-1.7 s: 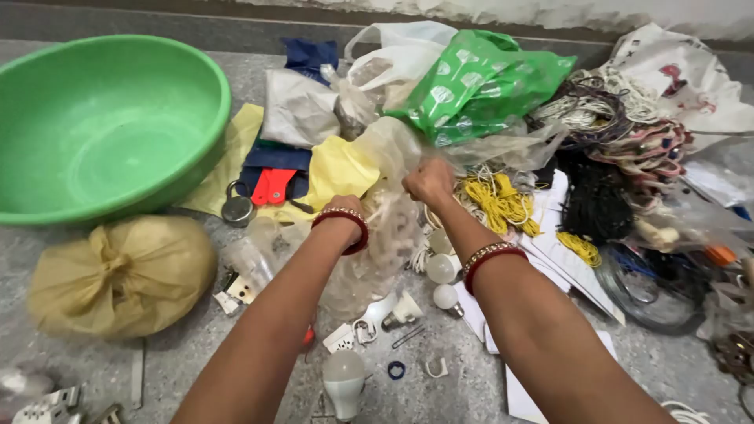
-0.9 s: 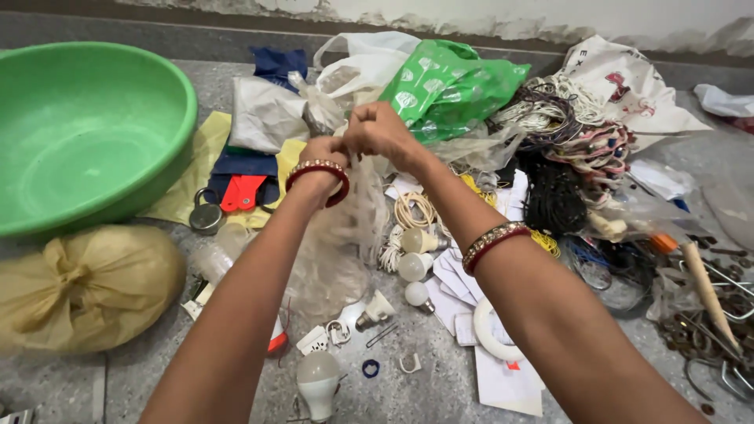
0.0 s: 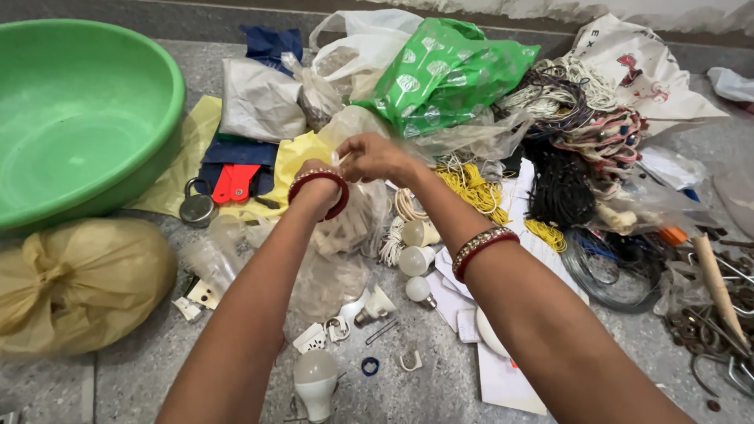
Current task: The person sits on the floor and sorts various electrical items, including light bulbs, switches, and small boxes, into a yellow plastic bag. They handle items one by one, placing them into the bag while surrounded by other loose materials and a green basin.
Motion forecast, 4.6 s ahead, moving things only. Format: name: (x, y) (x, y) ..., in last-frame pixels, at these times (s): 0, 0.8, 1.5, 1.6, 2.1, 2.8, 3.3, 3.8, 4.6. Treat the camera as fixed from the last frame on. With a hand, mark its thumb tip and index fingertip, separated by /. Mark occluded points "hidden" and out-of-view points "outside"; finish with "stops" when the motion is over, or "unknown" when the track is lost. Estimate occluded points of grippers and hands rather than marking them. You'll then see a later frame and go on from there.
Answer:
clear plastic bag of small white parts: (348, 226) (349, 232) (347, 232) (347, 233) (342, 228) (351, 224) (332, 208) (192, 279) outside
left hand: (344, 169)/(339, 179) (343, 185)/(329, 183) (342, 186)/(337, 191) (343, 182)/(337, 188) (305, 206)/(303, 204) (324, 197)/(325, 187) (292, 158)/(291, 160) (120, 216)/(121, 204) outside
right hand: (347, 176)/(337, 158) (353, 179)/(356, 188) (355, 178)/(354, 166) (359, 177)/(359, 167) (385, 199)/(377, 179) (351, 198)/(352, 187) (328, 162)/(326, 136) (173, 198)/(162, 156) outside

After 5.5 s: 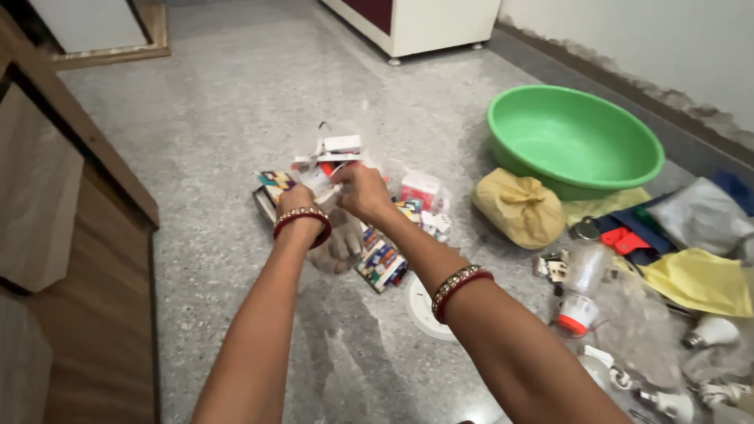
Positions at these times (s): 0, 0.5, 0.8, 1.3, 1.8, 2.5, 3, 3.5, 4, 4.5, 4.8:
clear plastic bag of small white parts: (338, 238) (305, 257) (290, 263) (292, 269) (301, 267) (289, 275) (289, 275) hidden hidden hidden hidden
left hand: (309, 205)/(308, 202) (272, 225)/(280, 230) (260, 231)/(271, 238) (264, 232)/(274, 240) (293, 231)/(292, 221) (415, 193)/(413, 185) (546, 188)/(549, 182) (706, 220)/(707, 215) (728, 257)/(736, 248) (698, 277)/(700, 265) (686, 283)/(689, 271)
right hand: (339, 199)/(334, 180) (304, 227)/(300, 211) (290, 233)/(285, 219) (300, 234)/(295, 224) (308, 231)/(306, 221) (418, 194)/(416, 185) (547, 190)/(544, 183) (706, 221)/(700, 214) (734, 252)/(733, 254) (705, 273)/(716, 263) (696, 277)/(710, 264)

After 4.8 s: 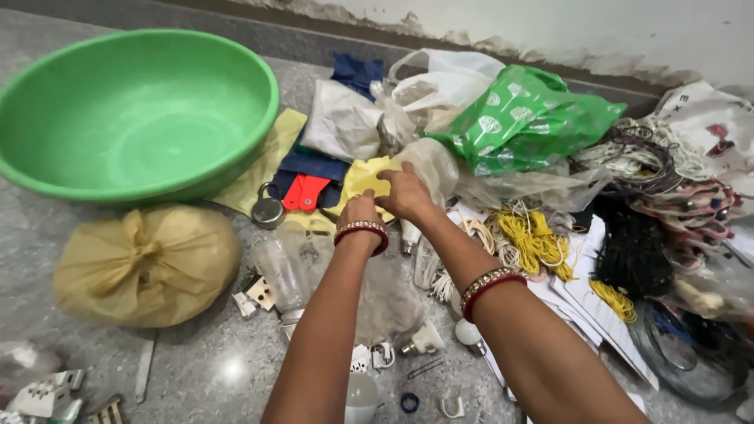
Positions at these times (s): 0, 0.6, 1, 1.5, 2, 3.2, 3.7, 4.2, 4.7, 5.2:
yellow plastic bag: (364, 180) (362, 181) (370, 189) (388, 184) (386, 204) (393, 145) (407, 131) (396, 152) (398, 127) (362, 173)
left hand: (375, 216)/(371, 199) (378, 219)/(365, 195) (374, 202)/(345, 172) (339, 173)/(339, 173) (342, 140)/(344, 132) (379, 175)/(322, 77) (396, 93)/(350, 41) (379, 149)/(336, 108) (355, 112)/(335, 67) (266, 139)/(237, 141)
right hand: (380, 201)/(382, 176) (369, 189)/(374, 183) (364, 144)/(366, 142) (384, 115)/(385, 115) (368, 169)/(378, 158) (402, 103)/(425, 92) (434, 12)/outside (368, 83)/(362, 80) (451, 82)/(456, 82) (349, 163)/(348, 123)

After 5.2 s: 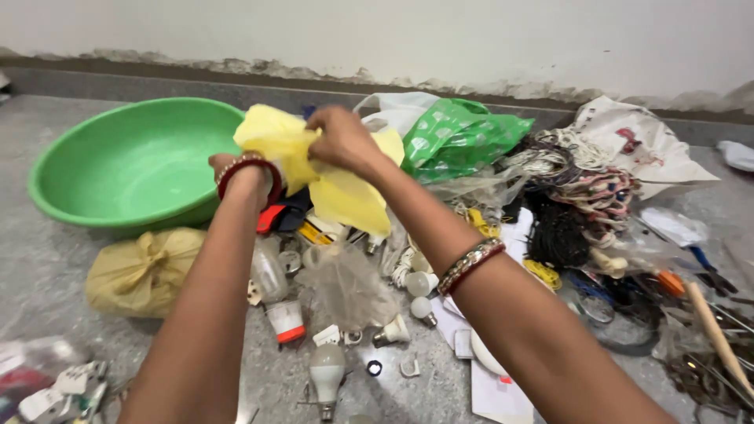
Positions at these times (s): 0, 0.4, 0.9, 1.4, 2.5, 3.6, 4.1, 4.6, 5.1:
yellow plastic bag: (328, 174) (296, 197) (275, 220) (258, 237) (249, 207) (247, 257) (219, 243) (225, 247) (216, 260)
left hand: (255, 147)/(235, 152) (207, 173)/(230, 204) (206, 262)/(194, 262) (190, 282)/(164, 256) (249, 248)/(247, 200) (163, 279)/(162, 271) (80, 300)/(85, 289) (16, 343)/(24, 328) (42, 352)/(48, 333)
right hand: (307, 151)/(306, 127) (251, 183)/(258, 198) (246, 191)/(252, 202) (204, 226)/(227, 210) (219, 157)/(234, 154) (183, 266)/(181, 220) (106, 287)/(97, 256) (123, 266)/(126, 259) (99, 286)/(109, 279)

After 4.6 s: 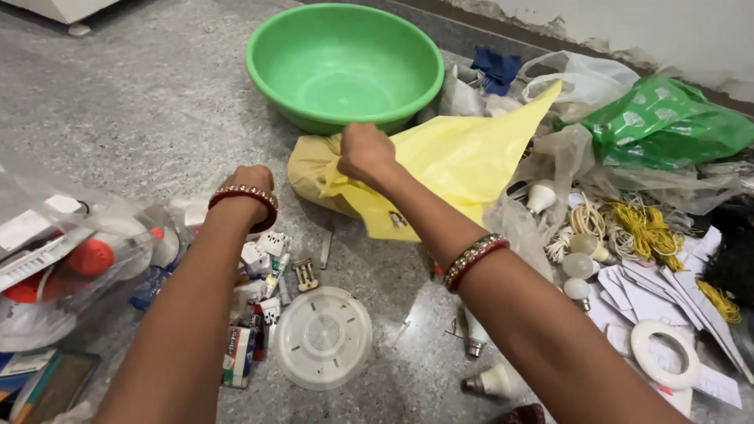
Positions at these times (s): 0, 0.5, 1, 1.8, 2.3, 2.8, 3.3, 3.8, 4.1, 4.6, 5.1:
yellow plastic bag: (442, 171) (422, 182) (416, 183) (425, 184) (424, 196) (439, 197) (466, 203) (479, 197) (483, 194) (471, 189) (460, 204)
red and white box in a clear bag: (194, 216) (194, 216) (205, 214) (277, 190) (311, 177) (375, 171) (413, 182) (435, 205) (432, 195) (446, 181) (436, 201)
left hand: (261, 200)/(262, 190) (255, 215)/(257, 201) (255, 218)/(253, 202) (246, 142)/(231, 141) (267, 130)/(251, 126) (321, 107)/(319, 114) (378, 122)/(373, 130) (404, 119)/(397, 128) (401, 100)/(400, 100) (433, 137)/(429, 134) (427, 188)/(425, 184)
right hand: (351, 161)/(352, 156) (319, 173)/(324, 169) (314, 165)/(314, 158) (335, 147)/(337, 143) (376, 130)/(377, 128) (422, 115)/(420, 114) (439, 121)/(440, 117) (460, 87)/(457, 96) (458, 87)/(457, 92) (447, 101)/(448, 111) (460, 145)/(460, 144)

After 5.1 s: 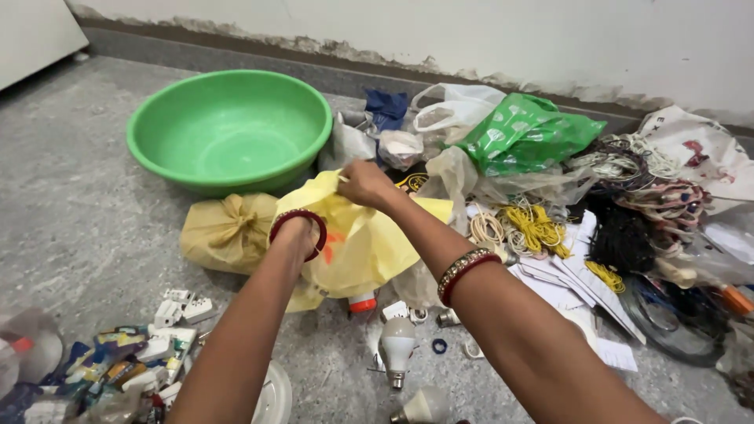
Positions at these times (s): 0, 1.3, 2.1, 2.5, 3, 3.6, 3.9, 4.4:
yellow plastic bag: (359, 241) (374, 229) stops
red and white box in a clear bag: (331, 245) (318, 275) (303, 289) stops
small blue and orange packets: (121, 339) (121, 339) (121, 339) (121, 339) (135, 333) (150, 325) (153, 319) (172, 249)
left hand: (324, 233)/(323, 230) (297, 263)/(294, 260) (275, 262)/(271, 259) (205, 277)/(201, 274) (119, 328)/(114, 326) (118, 334)/(113, 332) (118, 325)/(114, 323) (126, 279)/(119, 277)
right hand: (338, 189)/(341, 187) (327, 233)/(311, 213) (299, 247)/(284, 236) (224, 272)/(213, 262) (139, 333)/(132, 317) (120, 350)/(117, 327) (128, 329)/(125, 322) (165, 267)/(167, 264)

